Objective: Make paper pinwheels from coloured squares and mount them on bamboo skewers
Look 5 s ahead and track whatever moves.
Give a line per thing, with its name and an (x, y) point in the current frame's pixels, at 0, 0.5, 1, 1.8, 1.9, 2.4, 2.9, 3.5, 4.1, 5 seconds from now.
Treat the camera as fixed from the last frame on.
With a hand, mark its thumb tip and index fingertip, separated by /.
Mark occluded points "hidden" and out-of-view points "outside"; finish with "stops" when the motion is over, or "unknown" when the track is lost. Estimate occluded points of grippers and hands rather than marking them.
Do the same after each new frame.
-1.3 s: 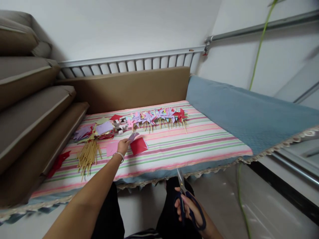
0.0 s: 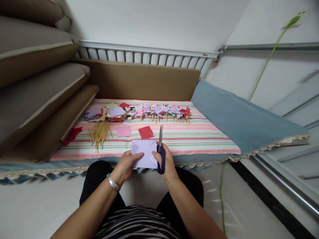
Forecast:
blue-handled scissors: (160, 150) (162, 155) (159, 152) (161, 150) (159, 149) (157, 140) (159, 131) (158, 145) (158, 149) (157, 148)
light green paper square: hidden hidden hidden (144, 164) (144, 162) (147, 152) (139, 142) (142, 146) (139, 148) (137, 146)
lilac paper square: (145, 154) (145, 157) (143, 153) (146, 150) (146, 148) (145, 140) (146, 132) stops
left hand: (145, 153)/(145, 151) (146, 156)/(147, 153) (138, 148)/(141, 151) (136, 144)/(142, 147) (140, 148)/(143, 147) (147, 147)/(145, 142) (141, 143)/(140, 138) (140, 149)/(142, 143) (142, 147)/(142, 144) (138, 143)/(138, 140)
right hand: (153, 151)/(156, 143) (154, 156)/(158, 146) (152, 154)/(153, 147) (154, 151)/(156, 148) (153, 149)/(154, 145) (152, 140)/(154, 136) (156, 132)/(158, 129) (151, 147)/(154, 139) (150, 150)/(153, 141) (150, 150)/(152, 139)

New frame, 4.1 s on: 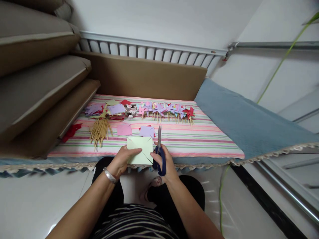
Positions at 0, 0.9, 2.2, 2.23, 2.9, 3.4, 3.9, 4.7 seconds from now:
blue-handled scissors: (160, 151) (159, 151) (143, 173) (144, 173) (143, 172) (153, 158) (156, 149) (146, 175)
light green paper square: (140, 150) (137, 148) (131, 141) (131, 141) (131, 141) (132, 142) (141, 147) (133, 143)
left hand: (143, 150)/(143, 145) (139, 145)/(138, 141) (133, 139)/(132, 138) (133, 139)/(131, 138) (132, 139)/(131, 137) (134, 140)/(134, 137) (136, 143)/(139, 142) (135, 143)/(133, 139)
right hand: (151, 153)/(155, 143) (151, 152)/(154, 140) (135, 172)/(135, 168) (136, 172)/(135, 168) (136, 173)/(136, 167) (144, 158)/(151, 148) (147, 153)/(150, 143) (139, 173)/(138, 170)

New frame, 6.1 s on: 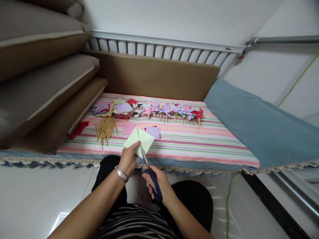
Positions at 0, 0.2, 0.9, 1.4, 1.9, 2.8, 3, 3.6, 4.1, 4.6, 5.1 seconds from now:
blue-handled scissors: (151, 173) (151, 173) (164, 181) (164, 176) (171, 170) (171, 175) (171, 175) (156, 175) (155, 174) (155, 171) (156, 170)
light green paper square: (139, 141) (139, 141) (130, 128) stops
lilac paper square: (154, 132) (154, 132) (154, 132) (154, 132) (154, 132) (152, 132) (148, 133) (137, 134) (142, 134) (143, 134) (145, 134)
left hand: (141, 141)/(139, 140) (141, 141)/(139, 140) (129, 126)/(128, 126) (128, 124)/(128, 125) (135, 134)/(132, 132) (148, 134)/(144, 131) (142, 128)/(142, 129) (132, 135)/(131, 133) (138, 134)/(136, 134) (139, 135)/(137, 133) (142, 137)/(139, 135)
right hand: (142, 172)/(142, 168) (142, 171)/(142, 168) (160, 183)/(158, 180) (160, 180)/(157, 175) (168, 174)/(162, 165) (168, 179)/(164, 170) (169, 179)/(165, 170) (150, 176)/(149, 173) (147, 177)/(148, 171) (149, 172)/(149, 169) (150, 169)/(149, 167)

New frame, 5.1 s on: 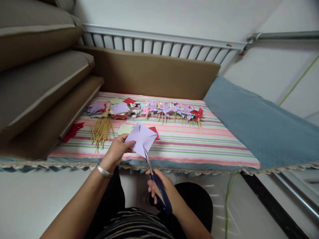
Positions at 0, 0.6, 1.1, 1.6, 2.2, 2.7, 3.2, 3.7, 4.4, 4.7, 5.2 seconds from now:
blue-handled scissors: (154, 178) (154, 176) (161, 185) (164, 186) (159, 178) (157, 177) (157, 177) (157, 176) (157, 176) (158, 175) (166, 169)
right hand: (147, 178)/(146, 173) (148, 174)/(146, 171) (153, 186)/(151, 181) (157, 186)/(153, 182) (152, 179)/(150, 175) (150, 179)/(148, 173) (149, 178)/(148, 172) (150, 177)/(148, 171) (149, 177)/(149, 171) (148, 176)/(148, 170) (156, 169)/(160, 157)

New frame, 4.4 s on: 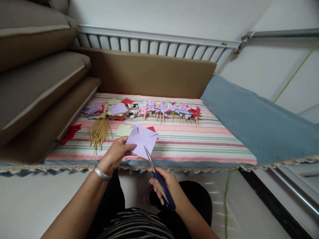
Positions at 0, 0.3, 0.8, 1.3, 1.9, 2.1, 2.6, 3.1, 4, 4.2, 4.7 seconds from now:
blue-handled scissors: (156, 175) (156, 175) (165, 168) (161, 147) (143, 130) (138, 127) (138, 129) (139, 130) (139, 131) (139, 131) (146, 124)
lilac paper square: (142, 141) (142, 141) (137, 135) (145, 147) (132, 117) (130, 115) (130, 113) (132, 112) (131, 112) stops
left hand: (139, 145)/(138, 141) (139, 145)/(138, 141) (136, 142)/(134, 138) (146, 143)/(146, 141) (132, 116)/(130, 115) (130, 113)/(128, 112) (130, 112)/(127, 111) (132, 112)/(130, 111) (131, 111)/(129, 111) (131, 112)/(129, 111) (129, 111)/(127, 110)
right hand: (148, 177)/(147, 171) (147, 176)/(147, 170) (154, 169)/(158, 157) (153, 150)/(155, 142) (140, 127)/(138, 131) (134, 123)/(134, 129) (133, 126)/(134, 131) (134, 126)/(134, 131) (133, 128)/(133, 131) (133, 129)/(134, 132) (139, 124)/(143, 122)

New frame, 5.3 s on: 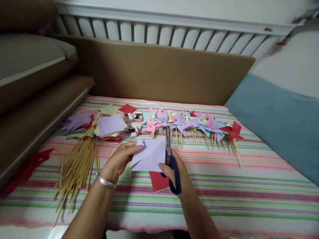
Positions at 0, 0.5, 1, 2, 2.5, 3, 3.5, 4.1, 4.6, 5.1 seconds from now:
blue-handled scissors: (170, 159) (172, 157) (141, 180) (141, 177) (141, 177) (154, 173) (170, 159) (157, 167) (144, 178) (145, 176)
lilac paper square: (149, 155) (138, 146) (130, 139) (132, 137) (131, 137) (124, 135) (154, 147) (133, 141) stops
left hand: (144, 146)/(145, 147) (137, 140)/(137, 136) (128, 134)/(126, 131) (128, 134)/(126, 132) (128, 134)/(125, 132) (122, 134)/(118, 131) (147, 143)/(150, 144) (134, 138)/(131, 135) (131, 136)/(128, 133) (133, 137)/(131, 134)
right hand: (159, 163)/(161, 150) (159, 161)/(161, 148) (135, 180)/(133, 177) (132, 176)/(133, 172) (131, 176)/(132, 169) (140, 177)/(146, 161) (159, 160)/(163, 149) (148, 168)/(148, 160) (139, 176)/(137, 176) (138, 174)/(137, 171)

